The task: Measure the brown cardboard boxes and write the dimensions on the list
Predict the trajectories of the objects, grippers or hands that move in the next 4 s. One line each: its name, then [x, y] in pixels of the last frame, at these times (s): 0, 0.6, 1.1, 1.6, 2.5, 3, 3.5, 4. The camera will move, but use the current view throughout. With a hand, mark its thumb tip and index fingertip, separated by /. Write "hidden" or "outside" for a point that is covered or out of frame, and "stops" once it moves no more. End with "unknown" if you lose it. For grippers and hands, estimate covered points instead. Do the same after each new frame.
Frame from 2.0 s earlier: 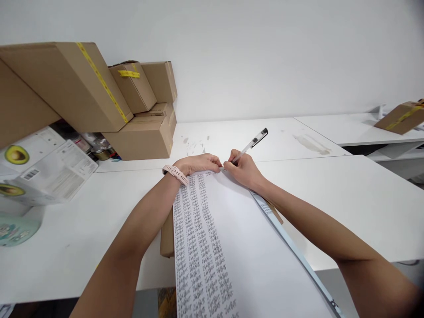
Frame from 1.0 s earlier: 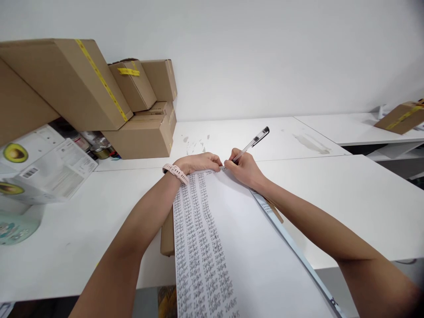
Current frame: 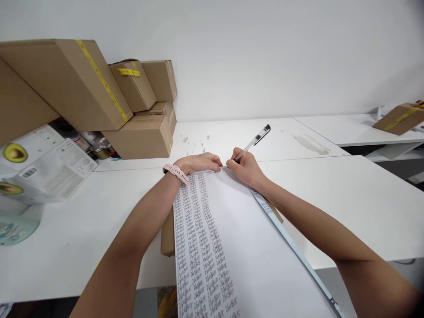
black and white pen: [249, 146] [249, 145] [249, 146] [250, 145] [250, 144] [250, 145] [252, 145] [280, 205]
right hand: [230, 163]/[235, 163] [230, 163]/[235, 163] [230, 163]/[235, 163] [230, 163]/[236, 163] [231, 162]/[236, 163] [231, 162]/[236, 163] [232, 161]/[237, 162] [279, 191]/[270, 189]

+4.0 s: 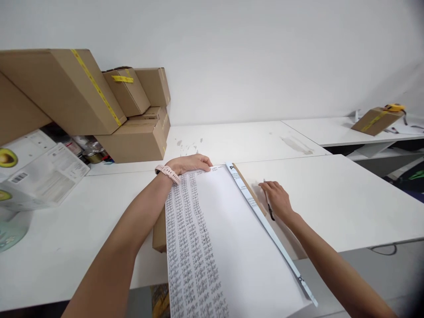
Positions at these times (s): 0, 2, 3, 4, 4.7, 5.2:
black and white pen: [268, 202] [264, 224] stops
handwritten paper list: [225, 238] [301, 213] stops
yellow tape measure: hidden [137, 238] [118, 232] [120, 233] [125, 280] [206, 306]
left hand: [211, 172]/[212, 171] [127, 245]/[136, 199] [122, 218]/[138, 207] [125, 220]/[146, 207] [129, 281]/[154, 228] [210, 305]/[214, 265]
right hand: [266, 189]/[259, 188] [289, 210]/[274, 206] [239, 174]/[248, 184] [230, 176]/[228, 187] [237, 166]/[241, 173] [201, 159]/[208, 165]

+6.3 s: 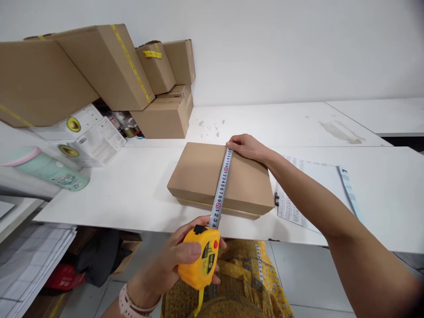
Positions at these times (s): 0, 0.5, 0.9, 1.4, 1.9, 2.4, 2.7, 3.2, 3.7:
brown cardboard box with yellow tape: [221, 179] [221, 179] [228, 178] [230, 167] [229, 159] [229, 154] [229, 153] [229, 154] [226, 170]
yellow tape measure: [199, 256] [181, 261] [166, 225] [184, 224] [215, 234] [217, 230] [219, 228] [219, 230] [196, 249]
left hand: [200, 248]/[213, 223] [179, 274]/[193, 219] [161, 229]/[172, 200] [190, 231]/[194, 188] [221, 243]/[226, 209] [222, 236]/[228, 207] [224, 232]/[230, 206] [226, 235]/[230, 207] [196, 268]/[202, 220]
right hand: [227, 145]/[231, 152] [267, 123]/[259, 128] [267, 216]/[271, 188] [266, 138]/[260, 143] [252, 129]/[247, 135] [244, 130]/[227, 123] [243, 128]/[228, 123] [243, 130]/[228, 123] [250, 147]/[236, 136]

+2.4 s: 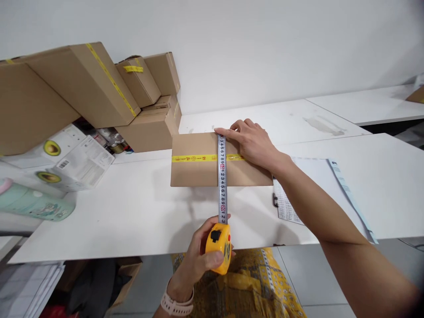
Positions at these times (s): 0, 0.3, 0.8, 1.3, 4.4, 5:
black and white pen: [275, 197] [275, 197] [275, 197] hidden [349, 116] [263, 163]
handwritten paper list: [321, 185] [321, 185] [321, 185] [321, 185] [288, 172] [233, 217]
brown cardboard box with yellow tape: [222, 161] [222, 160] [222, 160] [221, 178] [175, 205] [175, 205]
yellow tape measure: [219, 248] [220, 246] [221, 248] [197, 276] [146, 215] [151, 220]
left hand: [224, 255]/[227, 219] [225, 252]/[229, 217] [228, 254]/[230, 218] [198, 302]/[201, 239] [155, 210]/[138, 200] [212, 146]/[210, 140]
right hand: [233, 137]/[216, 131] [232, 135]/[216, 130] [233, 136]/[217, 131] [241, 154]/[226, 143] [327, 135]/[335, 117] [251, 178]/[249, 161]

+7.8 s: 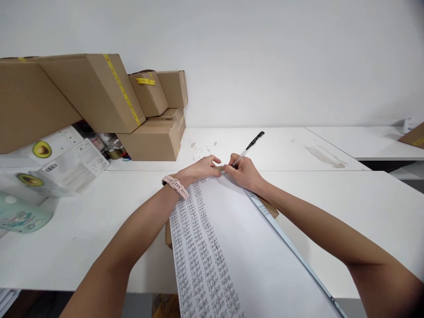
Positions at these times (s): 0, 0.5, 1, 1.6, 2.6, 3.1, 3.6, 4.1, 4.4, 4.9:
black and white pen: [244, 152] [246, 151] [246, 150] [247, 150] [246, 150] [247, 149] [249, 149] [248, 149] [248, 149] [286, 180]
right hand: [227, 168]/[233, 170] [228, 167]/[233, 169] [228, 167]/[234, 168] [229, 167]/[234, 168] [230, 168]/[235, 168] [230, 167]/[235, 167] [231, 166]/[237, 166] [231, 166]/[236, 167] [231, 167]/[237, 167] [266, 155]/[262, 161]

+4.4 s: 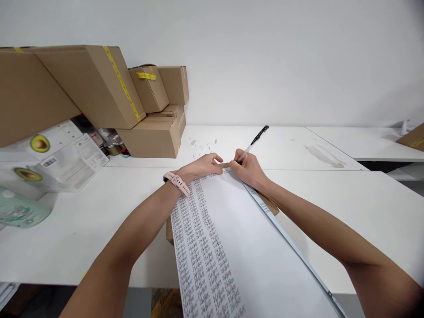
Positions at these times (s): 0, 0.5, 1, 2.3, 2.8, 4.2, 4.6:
black and white pen: [250, 147] [288, 178] [380, 292] [307, 264] stops
handwritten paper list: [238, 244] [237, 247] [252, 239] [300, 248] stops
yellow tape measure: hidden hidden [146, 245] [146, 298] [198, 294] [134, 204] [133, 204]
left hand: [222, 174]/[224, 163] [223, 175]/[223, 163] [217, 158]/[215, 144] outside/[160, 231] outside/[211, 248] [139, 199]/[159, 186] [139, 200]/[159, 187]
right hand: [233, 164]/[238, 165] [269, 153]/[264, 159] [308, 232]/[335, 245] [301, 240]/[287, 230] [235, 272]/[254, 282] [244, 183]/[248, 198] [243, 183]/[256, 196]

